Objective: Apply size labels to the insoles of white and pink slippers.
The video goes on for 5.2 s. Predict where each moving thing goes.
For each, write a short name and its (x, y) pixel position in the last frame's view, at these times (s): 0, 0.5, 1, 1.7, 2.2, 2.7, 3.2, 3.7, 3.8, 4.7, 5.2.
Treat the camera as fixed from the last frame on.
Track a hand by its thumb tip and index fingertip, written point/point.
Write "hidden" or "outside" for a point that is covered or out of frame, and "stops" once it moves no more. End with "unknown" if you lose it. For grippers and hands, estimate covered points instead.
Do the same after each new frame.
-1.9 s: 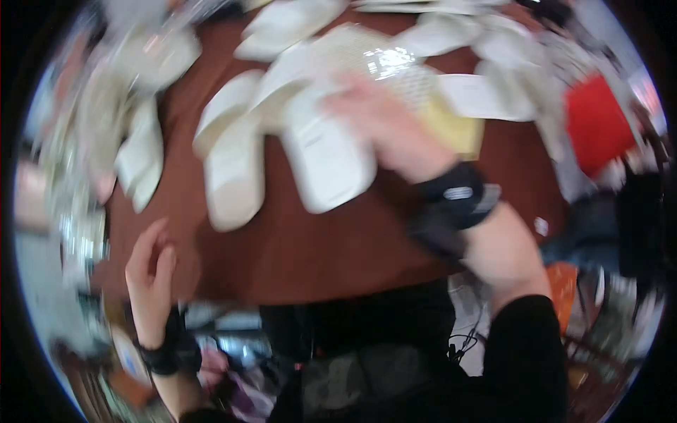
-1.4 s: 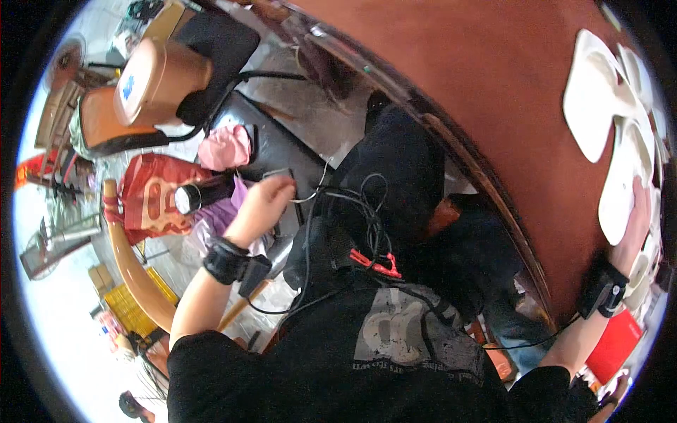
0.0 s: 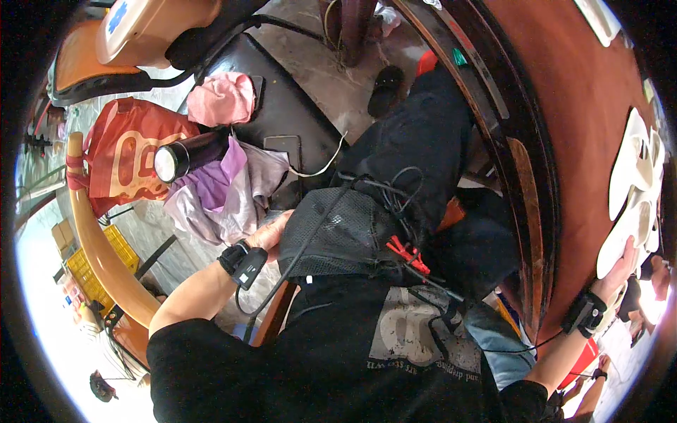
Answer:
white slipper labeled 45: (628, 229) (628, 231) (627, 231) (626, 231) (626, 228) (620, 217) (623, 213) (629, 220) (629, 220) (625, 199) (625, 202)
left hand: (300, 211)/(315, 215) (312, 213)/(332, 209) unknown
right hand: (630, 240)/(626, 232) (631, 243)/(626, 237) (632, 241)/(628, 237) (632, 242)/(626, 237) (631, 240)/(626, 234) (616, 248)/(616, 236) (624, 219)/(630, 201) (627, 230)/(633, 208) (626, 230)/(635, 206) (613, 210)/(628, 201) (620, 264)/(626, 255)

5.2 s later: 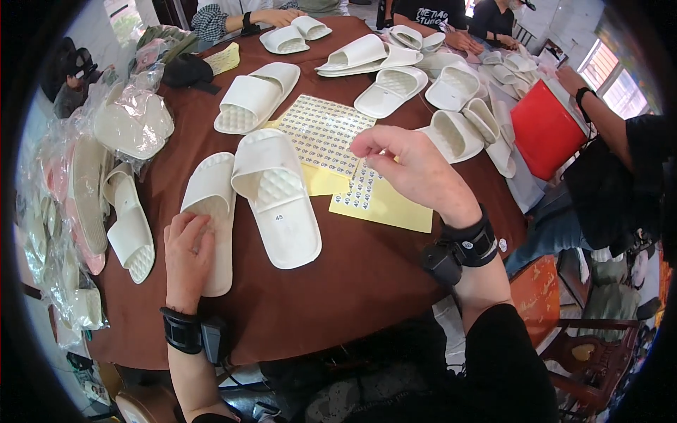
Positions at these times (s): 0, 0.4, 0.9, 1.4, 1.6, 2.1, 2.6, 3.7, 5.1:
left hand: (206, 235)/(205, 219) (209, 237)/(211, 226) (207, 239)/(210, 228) (203, 238)/(203, 233) (203, 232)/(201, 224) (205, 232)/(202, 221) (206, 232)/(203, 221) (203, 233)/(201, 226) (202, 235)/(204, 228)
right hand: (371, 162)/(358, 150) (373, 194)/(361, 191) (368, 204)/(357, 201) (360, 208)/(352, 204) (351, 204)/(342, 203) (349, 196)/(336, 194) (348, 195)/(340, 194) (348, 197)/(339, 194) (360, 198)/(351, 197)

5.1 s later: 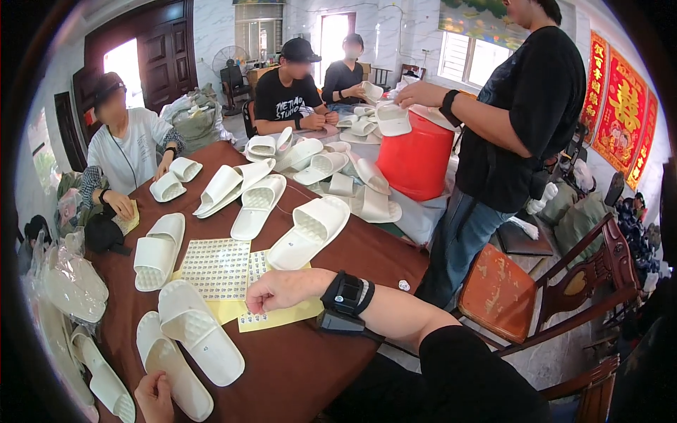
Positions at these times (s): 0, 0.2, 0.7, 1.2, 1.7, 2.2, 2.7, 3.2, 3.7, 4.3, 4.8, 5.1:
right hand: (264, 310)/(258, 312) (252, 269)/(239, 258) (366, 165)/(363, 148) (312, 187)/(312, 164) (271, 301)/(258, 301) (275, 312)/(263, 311) (275, 312)/(261, 310) (270, 312)/(261, 310) (265, 319)/(255, 318) (258, 316)/(249, 319) stops

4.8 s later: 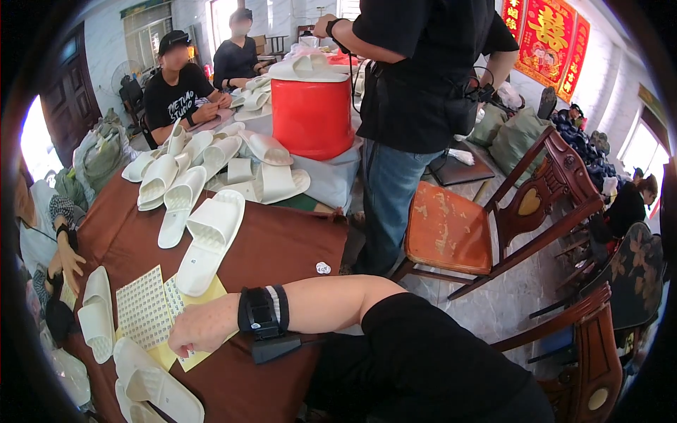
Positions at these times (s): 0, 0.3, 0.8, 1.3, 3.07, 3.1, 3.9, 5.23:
right hand: (196, 347)/(189, 353) (195, 346)/(191, 351) (195, 350)/(190, 353) (199, 346)/(192, 348) (201, 344)/(188, 354) (201, 344)/(189, 354) (201, 342)/(189, 351) (170, 416)/(159, 420)

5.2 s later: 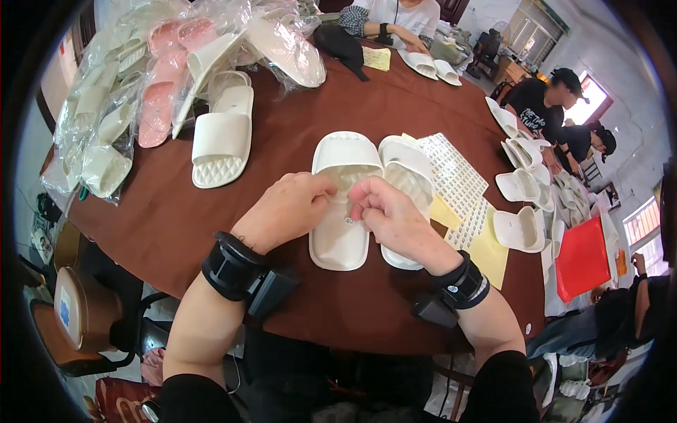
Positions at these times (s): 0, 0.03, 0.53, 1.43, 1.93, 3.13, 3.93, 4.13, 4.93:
white slipper: (343, 199) (343, 199) (343, 199) (343, 199) (343, 199) (343, 199) (343, 199) (343, 199) (327, 198)
small size 40 sticker: (349, 220) (349, 220) (349, 223) (349, 223) (349, 223) (349, 223) (349, 223) (349, 223) (314, 225)
left hand: (322, 194)/(328, 190) (322, 195)/(328, 190) (335, 214)/(327, 202) (310, 193)/(313, 192) (305, 183)/(304, 182) (305, 176)/(303, 182) (297, 170)/(292, 179) (297, 169)/(294, 163) (295, 172)/(308, 137)
right hand: (368, 216)/(350, 197) (367, 215)/(350, 197) (368, 214)/(354, 196) (301, 222)/(307, 214) (309, 220)/(314, 207) (312, 222)/(311, 209) (339, 233)/(336, 223) (386, 204)/(377, 196) (402, 176)/(412, 142)

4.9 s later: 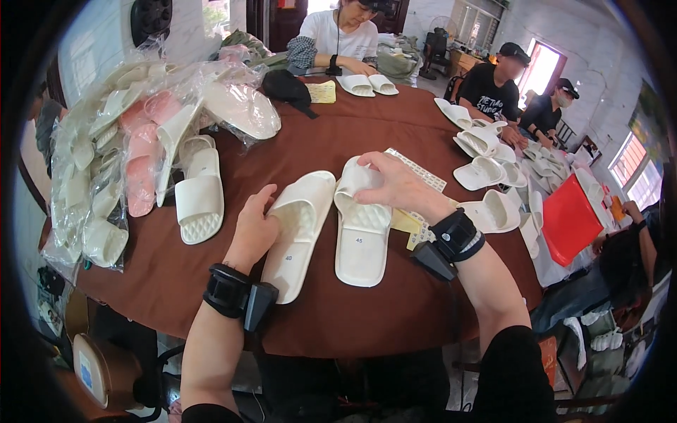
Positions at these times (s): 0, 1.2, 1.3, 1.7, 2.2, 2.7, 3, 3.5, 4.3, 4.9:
white slipper labeled 45: (363, 220) (374, 235) (380, 239) (370, 236) (319, 218) (317, 217) (339, 229) (337, 240) stops
white slipper: (297, 233) (283, 202) (288, 209) (294, 204) (294, 193) (276, 192) (276, 199) (274, 214) (291, 219) (287, 222)
left hand: (267, 216)/(272, 183) (272, 209)/(256, 178) (275, 219)/(260, 184) (270, 212)/(262, 186) (282, 204)/(273, 189) (262, 192)/(268, 184) (243, 192)/(247, 186) (253, 193)/(260, 187) (263, 193)/(270, 192) (259, 196)/(267, 197)
right hand: (357, 198)/(361, 165) (419, 237)/(400, 206) (414, 241)/(398, 216) (394, 241)/(386, 230) (319, 219)/(324, 219) (334, 236)/(318, 212) (365, 215)/(366, 185) (354, 233)/(351, 210) unknown

